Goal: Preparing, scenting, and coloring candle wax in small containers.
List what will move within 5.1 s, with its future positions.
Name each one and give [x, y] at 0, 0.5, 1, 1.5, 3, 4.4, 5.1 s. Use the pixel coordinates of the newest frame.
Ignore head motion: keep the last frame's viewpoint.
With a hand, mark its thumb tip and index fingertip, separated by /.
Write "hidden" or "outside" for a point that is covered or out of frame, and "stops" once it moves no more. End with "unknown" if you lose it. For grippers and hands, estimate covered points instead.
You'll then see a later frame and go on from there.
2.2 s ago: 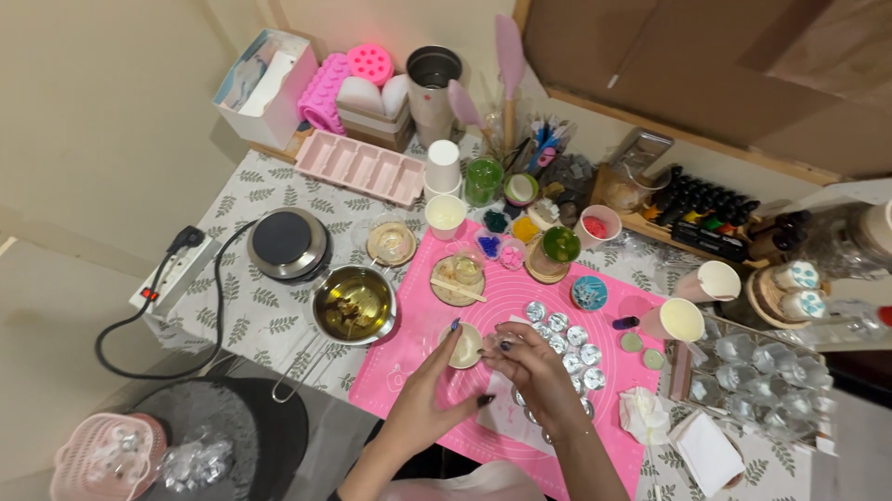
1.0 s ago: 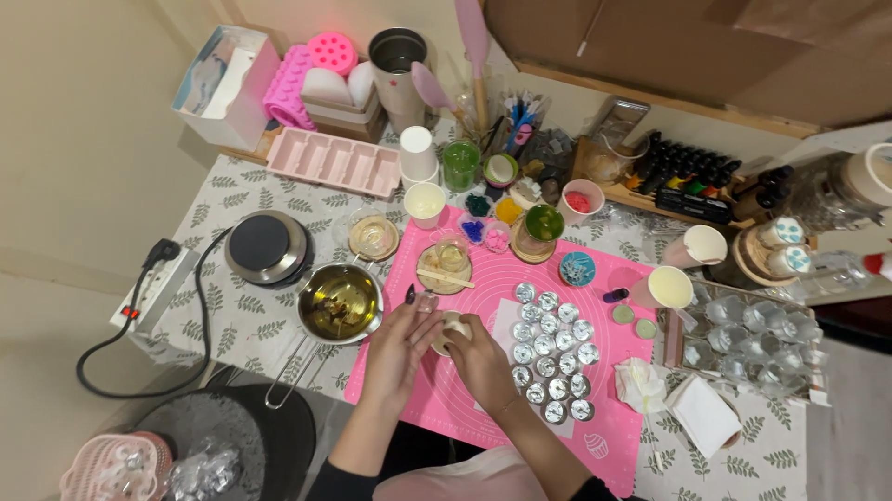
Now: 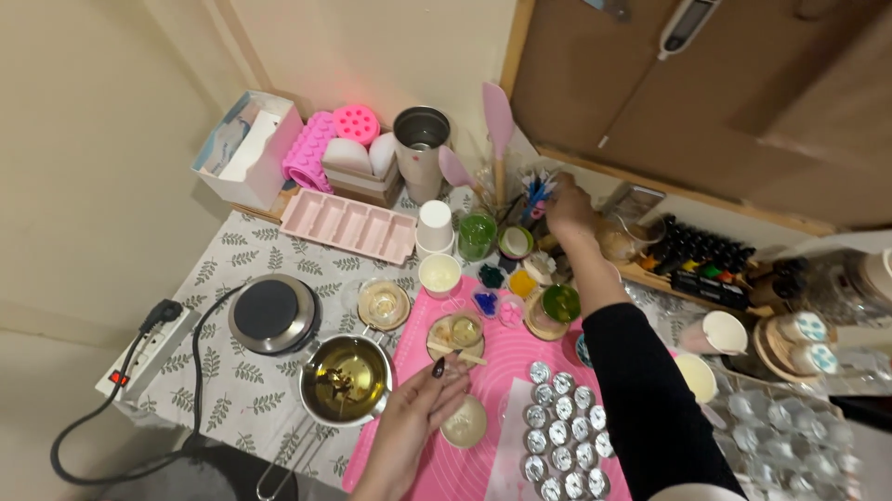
blue-handled sculpting tool with white tip: hidden hidden [584, 174] [525, 404] [523, 459] [523, 451] [542, 470]
small clear piece of gel wax: [452, 366] [445, 356] [450, 357] [475, 375] [496, 417] [494, 407] [490, 405]
left hand: [436, 377]/[454, 363] [431, 358]/[450, 349] [436, 361]/[453, 352] [461, 372]/[488, 371] [484, 418]/[510, 407] [479, 409]/[503, 397] [472, 407]/[492, 398]
right hand: [551, 199]/[560, 175] [541, 187]/[545, 181] [608, 186]/[610, 178] [532, 422]/[528, 380] [520, 458]/[522, 450] [522, 449]/[521, 442] [529, 465]/[533, 459]

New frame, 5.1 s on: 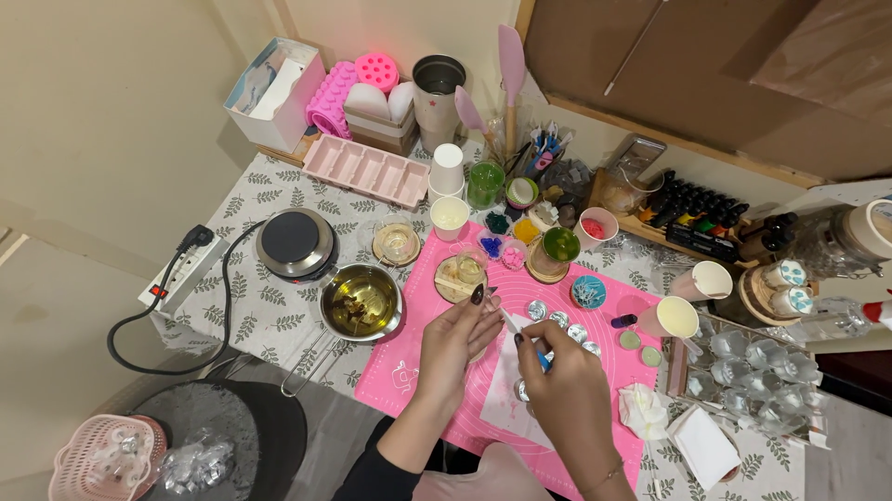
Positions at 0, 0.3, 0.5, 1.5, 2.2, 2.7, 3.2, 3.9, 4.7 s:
blue-handled sculpting tool with white tip: [531, 349] [516, 336] [517, 337] [520, 327] [514, 326] [504, 335] [504, 330] [499, 334] [557, 300]
small clear piece of gel wax: [489, 302] [486, 301] [486, 302] [483, 299] [495, 300] [483, 299] [484, 300] [469, 297] [479, 305]
left hand: [474, 301]/[492, 299] [473, 301]/[494, 297] [473, 302]/[494, 297] [466, 300]/[488, 303] [483, 300]/[502, 293] [471, 298]/[488, 296] [472, 300]/[489, 295] [454, 296]/[470, 300] [465, 303]/[486, 301]
right hand: [520, 344]/[524, 343] [508, 335]/[512, 326] [509, 335]/[512, 326] [512, 324]/[518, 317] [508, 324]/[511, 320] [497, 324]/[500, 320] [496, 324]/[501, 317] [493, 332]/[497, 328] [539, 303]/[541, 294]

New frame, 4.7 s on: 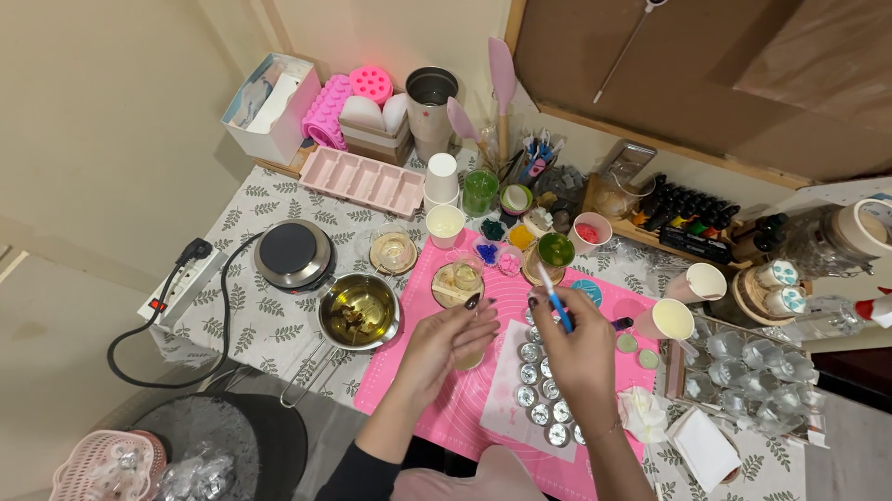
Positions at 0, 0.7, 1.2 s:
blue-handled sculpting tool with white tip: [556, 302] [514, 329] [509, 347]
left hand: [466, 307]/[487, 305] [460, 290]/[506, 282] [437, 279]/[488, 258]
right hand: [538, 306]/[540, 296] [508, 353]/[502, 318] [516, 360]/[518, 338]

